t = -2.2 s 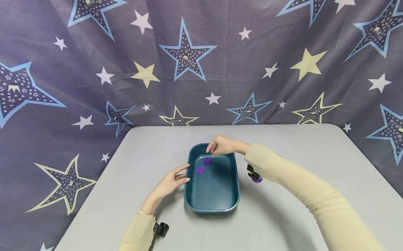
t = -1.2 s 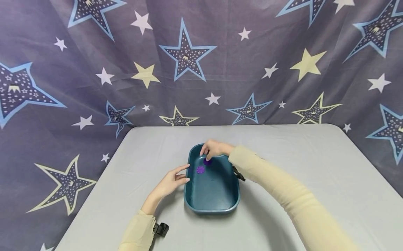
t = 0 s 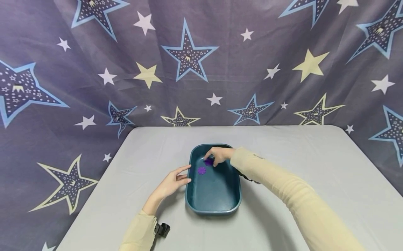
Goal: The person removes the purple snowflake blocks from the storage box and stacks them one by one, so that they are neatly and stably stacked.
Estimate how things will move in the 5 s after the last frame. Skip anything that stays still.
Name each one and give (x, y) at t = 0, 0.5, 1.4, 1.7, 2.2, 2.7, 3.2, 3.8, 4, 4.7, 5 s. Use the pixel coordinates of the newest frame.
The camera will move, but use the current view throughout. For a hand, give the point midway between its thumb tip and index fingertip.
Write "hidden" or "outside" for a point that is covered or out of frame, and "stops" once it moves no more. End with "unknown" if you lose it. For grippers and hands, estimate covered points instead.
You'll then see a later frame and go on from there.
purple snowflake block: (209, 162) (210, 164) (214, 167) (214, 168) (215, 167) (215, 168) (216, 169) (216, 167) (217, 165) (222, 163) (227, 162)
right hand: (205, 163) (206, 166) (210, 169) (209, 168) (211, 168) (211, 170) (211, 168) (213, 162) (213, 161) (217, 159) (222, 158)

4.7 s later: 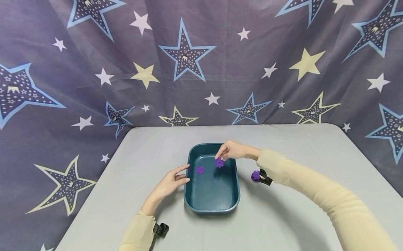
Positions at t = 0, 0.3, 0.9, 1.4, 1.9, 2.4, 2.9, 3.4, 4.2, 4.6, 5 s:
purple snowflake block: (220, 162) (225, 161) (238, 163) (249, 167) (255, 170) (257, 172) stops
right hand: (215, 159) (220, 157) (233, 159) (245, 163) (250, 166) (253, 168) (254, 168) (254, 169) (253, 169) (252, 166) (247, 163)

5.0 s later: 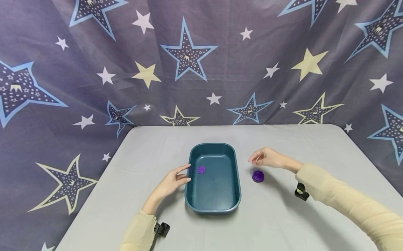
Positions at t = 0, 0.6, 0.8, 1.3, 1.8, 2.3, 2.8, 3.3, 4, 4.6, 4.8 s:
right hand: (248, 163) (239, 160) (235, 158) (222, 156) (213, 156) (205, 159) (200, 162) (198, 167) (197, 168) (196, 170) (197, 171)

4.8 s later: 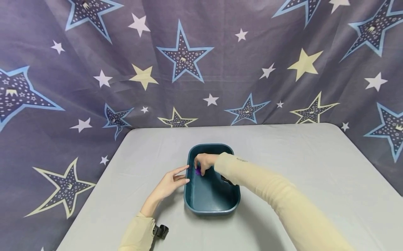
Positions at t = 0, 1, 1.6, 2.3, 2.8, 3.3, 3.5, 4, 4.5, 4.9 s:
purple snowflake block: (198, 171) (198, 173) (200, 172) (204, 164) (207, 164) (214, 163) (217, 163) (227, 161) (241, 163) (252, 166)
right hand: (195, 172) (196, 172) (196, 169) (199, 161) (203, 160) (210, 160) (213, 159) (224, 158) (238, 159) (249, 163)

